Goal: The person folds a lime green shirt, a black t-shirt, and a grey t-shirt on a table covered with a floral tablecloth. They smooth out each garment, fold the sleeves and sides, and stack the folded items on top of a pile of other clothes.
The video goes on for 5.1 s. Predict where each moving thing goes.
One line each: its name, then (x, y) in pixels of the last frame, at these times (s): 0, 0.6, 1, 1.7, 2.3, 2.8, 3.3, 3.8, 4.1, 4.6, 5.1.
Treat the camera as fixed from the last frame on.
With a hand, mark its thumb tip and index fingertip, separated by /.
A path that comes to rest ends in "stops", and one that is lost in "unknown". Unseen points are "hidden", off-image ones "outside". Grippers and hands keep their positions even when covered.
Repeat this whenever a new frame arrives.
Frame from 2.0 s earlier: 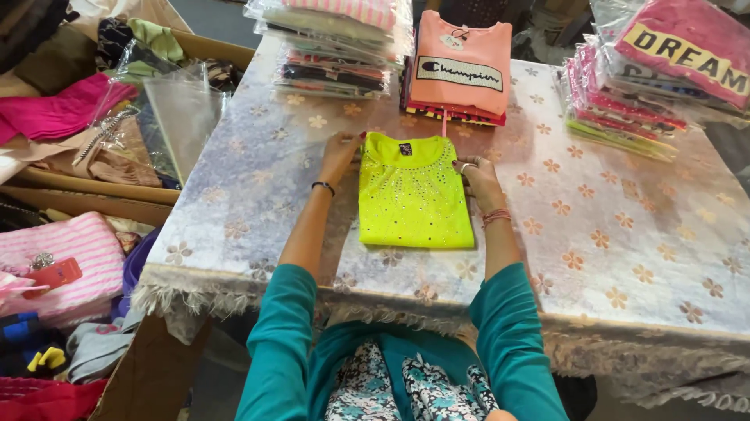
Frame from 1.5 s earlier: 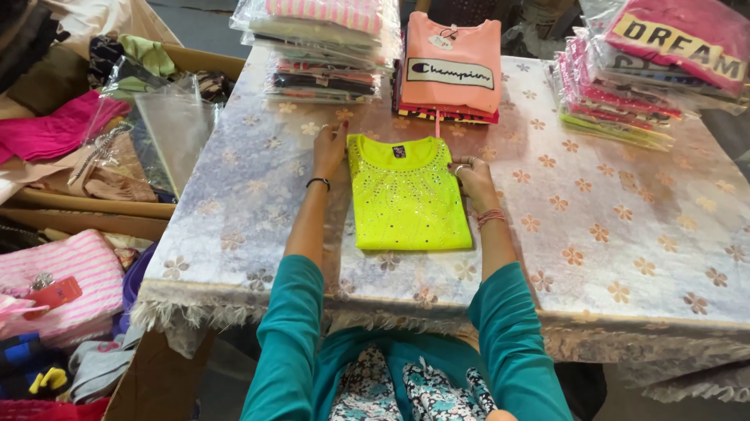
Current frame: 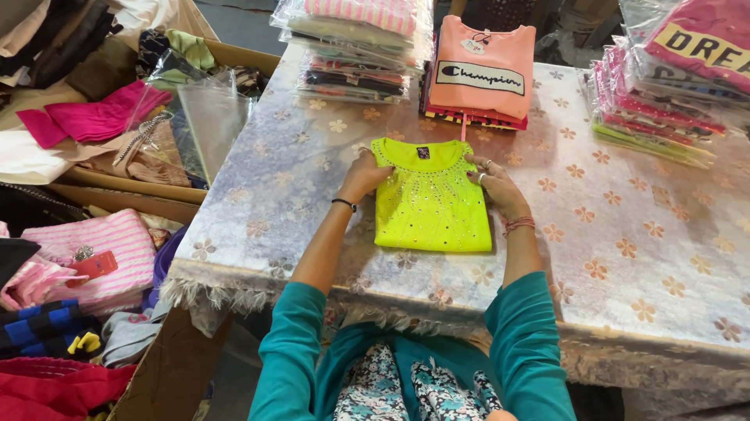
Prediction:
lime green studded shirt: (430, 196) (432, 183) (434, 196) (458, 166) (485, 64) (485, 56) (487, 57) (485, 59) (485, 55) (487, 49) (488, 47)
left hand: (394, 169)/(371, 156) (395, 158)/(395, 130) (404, 190)/(403, 168) (417, 175)/(431, 122) (447, 62)/(436, 50) (449, 61)/(433, 51) (452, 56)/(440, 59) (444, 74)/(431, 68) (447, 81)/(445, 58) (474, 72)/(455, 44) (474, 74)/(459, 43)
right hand: (470, 176)/(465, 159) (477, 162)/(474, 137) (467, 179)/(464, 161) (503, 182)/(505, 146) (518, 78)/(525, 58) (519, 67)/(530, 52) (516, 69)/(530, 51) (520, 66)/(534, 50) (532, 72)/(543, 52) (479, 78)/(490, 52) (473, 95)/(487, 63)

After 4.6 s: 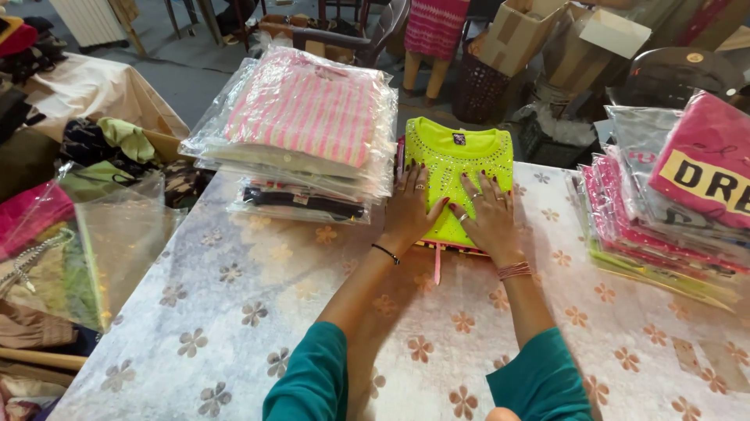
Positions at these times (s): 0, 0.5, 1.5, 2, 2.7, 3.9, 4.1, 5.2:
lime green studded shirt: (459, 175) (460, 177) (461, 194) stops
black t-shirt: outside outside outside outside outside outside outside (478, 313)
left hand: (445, 199)/(423, 166) (445, 203)/(427, 168) (412, 272)/(390, 238) (405, 301)/(388, 266) (109, 325)/(110, 328) outside (234, 401)/(218, 412) (338, 297)/(343, 280)
right hand: (452, 207)/(464, 176) (445, 227)/(460, 194) (483, 288)/(539, 259) (487, 307)/(507, 283) (416, 352)/(415, 327) (417, 352)/(414, 324) (416, 361)/(413, 330) (616, 291)/(619, 282)

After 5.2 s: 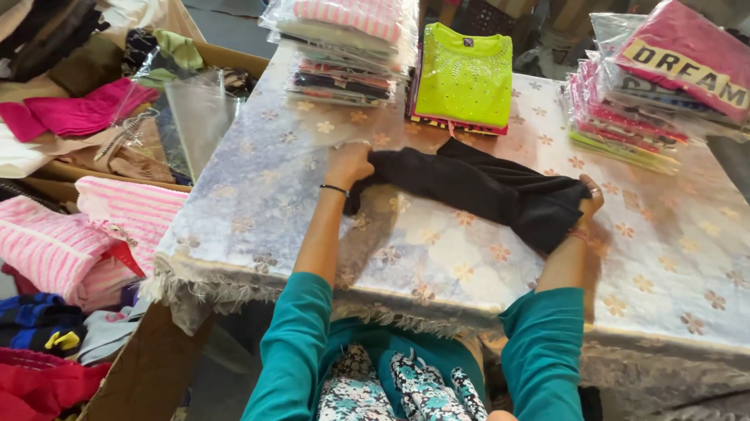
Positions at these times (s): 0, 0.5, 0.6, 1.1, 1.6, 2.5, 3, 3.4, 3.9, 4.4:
black t-shirt: (471, 189) (421, 178) (417, 180) (427, 182) (423, 153) (446, 153) (436, 193) (434, 213) (431, 230) (430, 239)
left hand: (363, 169)/(366, 159) (323, 104)/(313, 103) (366, 120)/(353, 113) (433, 199)/(426, 171) (362, 135)/(373, 110) (370, 107)/(362, 89) (318, 191)/(321, 185) (362, 261)/(371, 222) (313, 284)/(319, 262) (355, 144)/(340, 118)
right hand: (582, 179)/(585, 172) (486, 168)/(496, 161) (454, 180)/(464, 165) (469, 176)/(468, 168) (529, 167)/(538, 156) (611, 138)/(620, 124) (605, 283)/(592, 262) (489, 313)/(487, 263) (583, 358)/(550, 336) (536, 147)/(554, 138)

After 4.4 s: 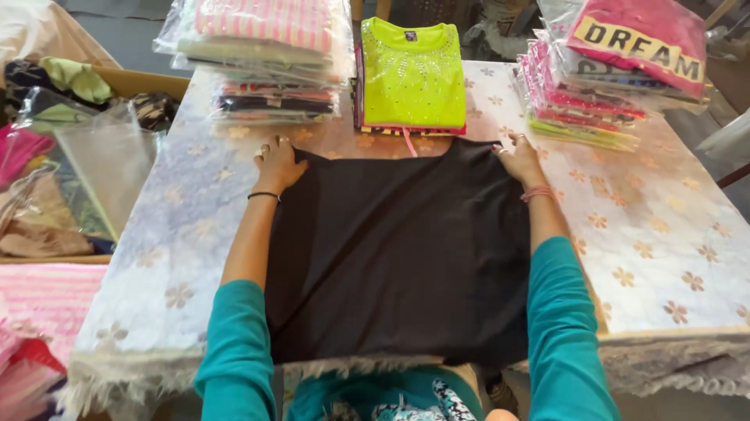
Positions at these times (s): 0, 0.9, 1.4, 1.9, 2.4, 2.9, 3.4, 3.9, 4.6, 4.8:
black t-shirt: (401, 255) (381, 246) (391, 235) (393, 249) (398, 246) (400, 252) (405, 255) (405, 254) (399, 271) (398, 260)
left hand: (307, 165)/(285, 139) (268, 131)/(271, 125) (252, 162)/(261, 166) (273, 172)/(268, 164) (263, 161)/(254, 157) (347, 204)/(336, 179) (305, 193)/(305, 192) (327, 194)/(307, 167) (333, 240)/(324, 201) (380, 346)/(388, 306)
right hand: (495, 146)/(512, 134) (513, 150)/(511, 145) (554, 215)/(543, 206) (510, 187)/(512, 181) (519, 181)/(528, 175) (469, 190)/(483, 170) (457, 213)/(462, 182) (462, 203)/(466, 180) (487, 280)/(500, 242) (467, 375)/(467, 370)

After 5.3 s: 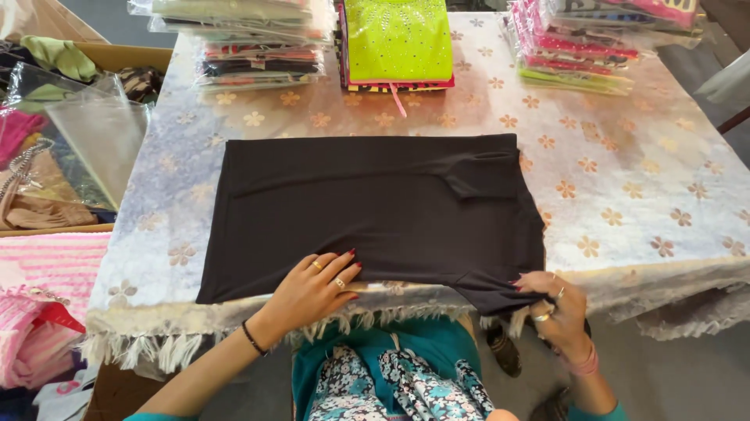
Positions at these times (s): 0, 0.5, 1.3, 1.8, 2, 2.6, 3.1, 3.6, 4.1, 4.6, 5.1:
black t-shirt: (375, 213) (375, 213) (387, 193) (378, 189) (379, 188) (378, 189) (372, 187) (350, 183) (349, 182) stops
left hand: (354, 295)/(355, 265) (282, 292)/(285, 280) (258, 212)/(260, 196) (253, 180)/(243, 176) (251, 174)/(239, 169) (236, 160)/(211, 162) (252, 167)/(233, 165) (204, 169)/(198, 167) (201, 165)/(182, 169) (197, 170)/(174, 171) (199, 171)/(180, 171)
right hand: (535, 294)/(526, 286) (547, 286)/(536, 278) (495, 174)/(501, 176) (491, 157)/(504, 163) (496, 153)/(503, 155) (493, 153)/(509, 139) (456, 179)/(465, 142) (511, 139)/(508, 124) (467, 156)/(472, 148) (481, 135)/(481, 136) (479, 137)/(480, 136)

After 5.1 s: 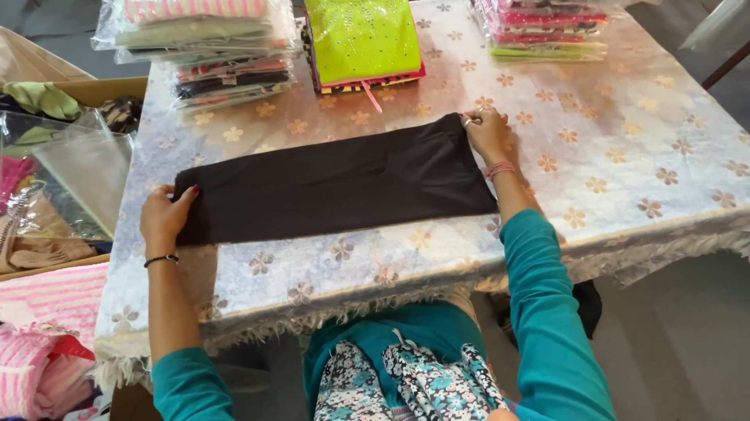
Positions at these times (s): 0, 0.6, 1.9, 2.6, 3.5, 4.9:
black t-shirt: (340, 184) (341, 182) (380, 172) (411, 173) (396, 174) (430, 156)
left hand: (198, 190)/(180, 193) (195, 182)/(178, 185) (308, 142)/(305, 133) (381, 156)/(363, 132) (398, 176)/(378, 141) (415, 124)/(412, 139)
right hand: (466, 118)/(467, 116) (461, 113)/(469, 110) (456, 102)/(451, 106) (436, 139)/(439, 126) (404, 167)/(402, 135) (483, 168)/(480, 149)

